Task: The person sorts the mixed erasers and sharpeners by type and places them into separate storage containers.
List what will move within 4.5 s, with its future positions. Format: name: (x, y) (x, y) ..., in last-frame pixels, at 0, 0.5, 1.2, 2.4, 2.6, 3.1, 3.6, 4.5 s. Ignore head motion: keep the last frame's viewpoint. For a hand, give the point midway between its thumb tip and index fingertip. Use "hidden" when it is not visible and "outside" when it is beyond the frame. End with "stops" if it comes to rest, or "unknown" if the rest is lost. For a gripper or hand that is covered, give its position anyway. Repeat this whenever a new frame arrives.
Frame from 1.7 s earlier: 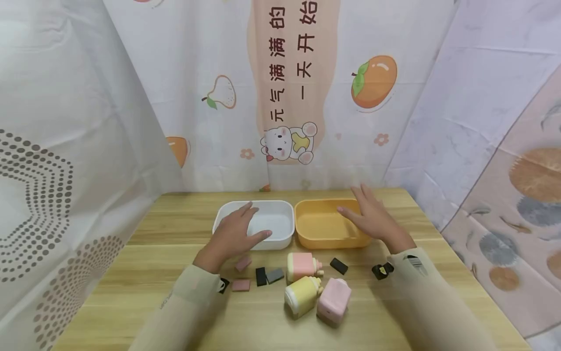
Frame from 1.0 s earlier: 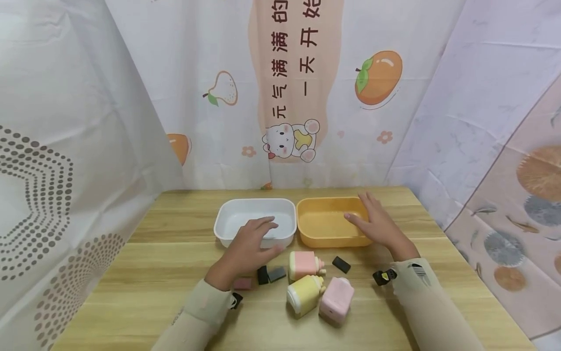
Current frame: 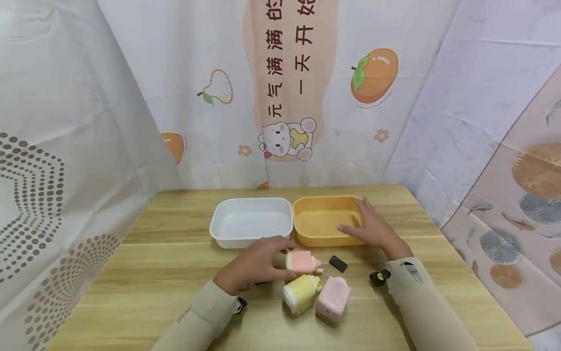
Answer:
peach-pink and cream pencil sharpener: (301, 263) (301, 263) (301, 261) (305, 240) (307, 234) (311, 222) (312, 216) (316, 208)
left hand: (296, 265) (299, 268) (298, 266) (301, 242) (303, 236) (306, 225) (308, 217) (312, 208)

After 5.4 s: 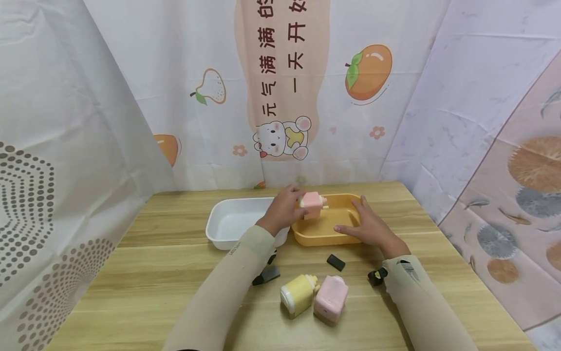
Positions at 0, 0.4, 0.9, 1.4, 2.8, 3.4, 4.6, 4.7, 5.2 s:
left hand: (307, 203) (308, 205) (307, 205) (307, 207) (305, 207) (300, 206) (284, 229) (283, 231) (290, 246)

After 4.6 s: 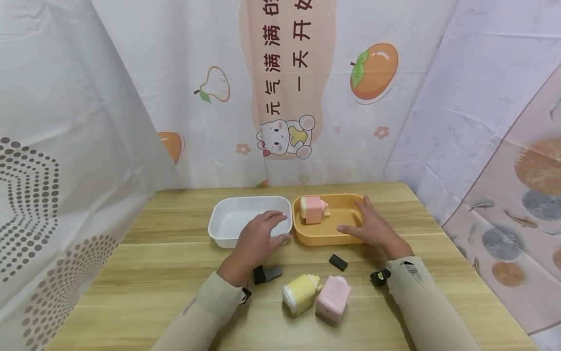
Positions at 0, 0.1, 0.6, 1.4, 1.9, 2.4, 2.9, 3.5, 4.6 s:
left hand: (287, 229) (286, 231) (293, 245) (305, 283) (301, 298) (292, 299) (293, 299) (294, 298) (295, 290)

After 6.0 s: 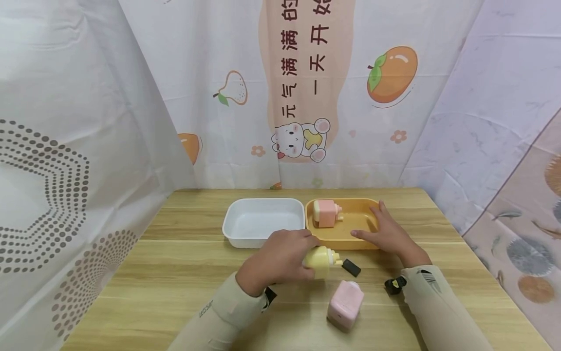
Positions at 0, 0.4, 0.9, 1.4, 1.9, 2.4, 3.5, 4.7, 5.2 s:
yellow pencil sharpener: (319, 260) (321, 252) (325, 239) (327, 230) (328, 220) (328, 216) (329, 223) stops
left hand: (314, 264) (314, 256) (320, 242) (326, 229) (324, 221) (324, 216) (326, 222) (323, 223) (321, 222)

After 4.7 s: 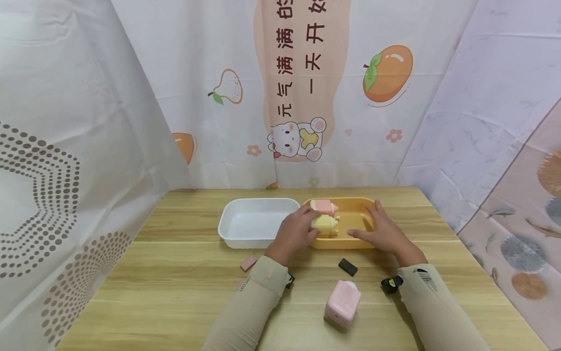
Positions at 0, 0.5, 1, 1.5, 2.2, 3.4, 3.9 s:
left hand: (320, 223) (318, 222) (316, 222) (315, 223) (313, 226) (333, 258) (337, 271)

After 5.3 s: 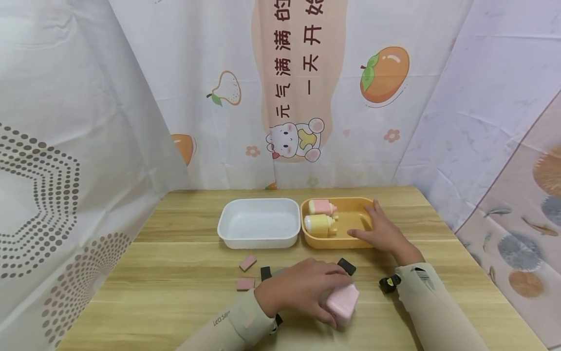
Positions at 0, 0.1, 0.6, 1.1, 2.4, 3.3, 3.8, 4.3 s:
light pink carton-shaped pencil sharpener: (341, 303) (341, 303) (341, 303) (341, 302) (346, 288) (346, 269) (346, 258) (346, 250)
left hand: (346, 309) (346, 309) (347, 309) (345, 307) (347, 294) (348, 273) (349, 264) (349, 254)

